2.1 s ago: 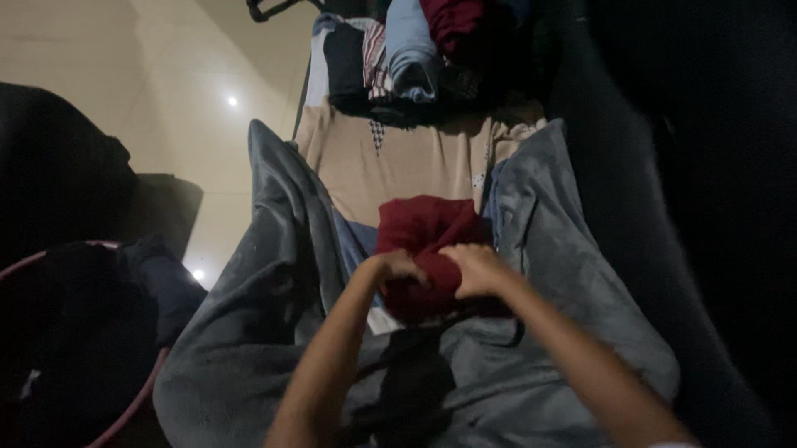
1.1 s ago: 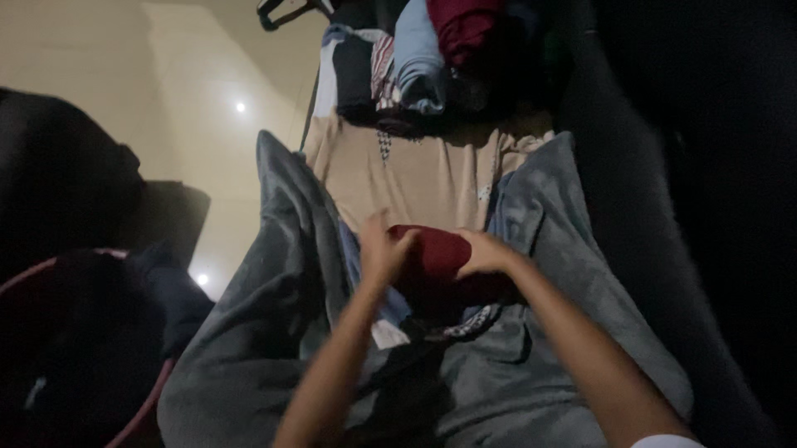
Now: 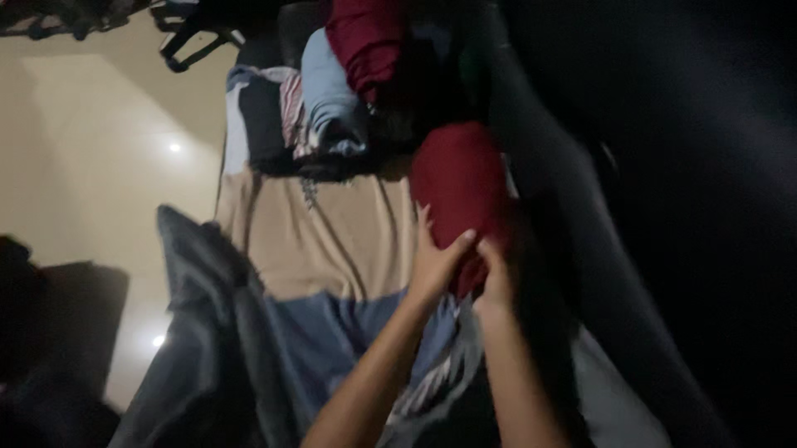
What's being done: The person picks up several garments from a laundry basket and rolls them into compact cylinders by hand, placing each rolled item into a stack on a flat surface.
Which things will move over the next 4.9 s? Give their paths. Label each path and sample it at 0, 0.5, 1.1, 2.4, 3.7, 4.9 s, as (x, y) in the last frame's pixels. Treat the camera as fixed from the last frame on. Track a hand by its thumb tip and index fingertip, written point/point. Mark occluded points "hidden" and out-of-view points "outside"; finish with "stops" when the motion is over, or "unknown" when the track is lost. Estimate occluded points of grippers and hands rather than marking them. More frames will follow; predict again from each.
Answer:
dark red garment: (463, 205) (480, 32) stops
black garment: outside outside outside outside (235, 397) (335, 371)
left hand: (467, 229)/(424, 205) (436, 154)/(420, 139) (384, 309)/(386, 291) outside outside (296, 405)/(286, 375)
right hand: (486, 241)/(489, 238) (508, 52)/(543, 53) (459, 286)/(458, 270) outside (321, 365)/(330, 332) (410, 351)/(416, 308)

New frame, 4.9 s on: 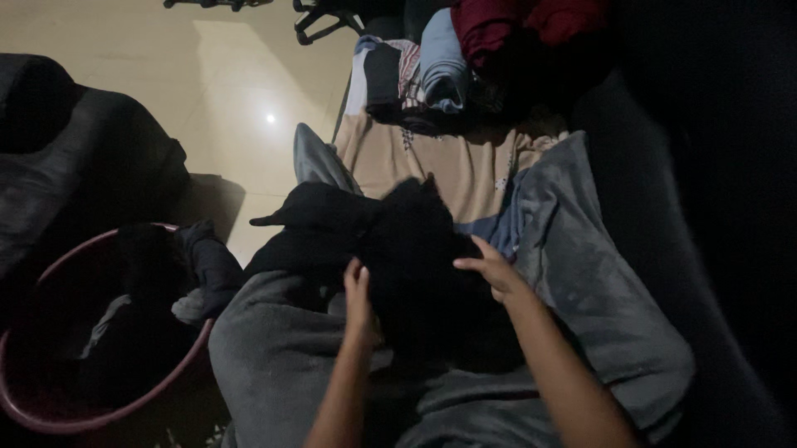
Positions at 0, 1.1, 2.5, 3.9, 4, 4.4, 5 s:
black garment: (398, 261) (492, 232) (478, 263) (363, 220) (363, 215) (425, 221) (439, 263)
left hand: (369, 273)/(359, 260) (464, 260)/(480, 227) (442, 235)/(451, 229) (403, 286)/(371, 253) (394, 284)/(377, 264) (419, 242)/(433, 246) (436, 301)/(445, 294)
right hand: (458, 264)/(466, 239) (574, 228)/(576, 218) (543, 189)/(541, 181) (426, 249)/(436, 241) (435, 256)/(444, 250) (464, 183)/(455, 179) (517, 302)/(505, 277)

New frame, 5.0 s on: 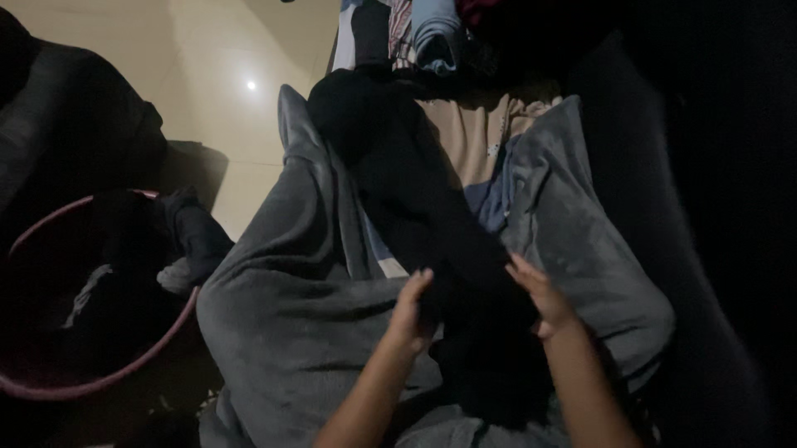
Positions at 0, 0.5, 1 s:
black garment: (430, 236) (422, 222) (445, 241)
left hand: (427, 274)/(437, 268) (435, 333)/(438, 322) (459, 322)/(446, 284)
right hand: (507, 271)/(496, 248) (479, 299)/(498, 267) (535, 258)/(527, 200)

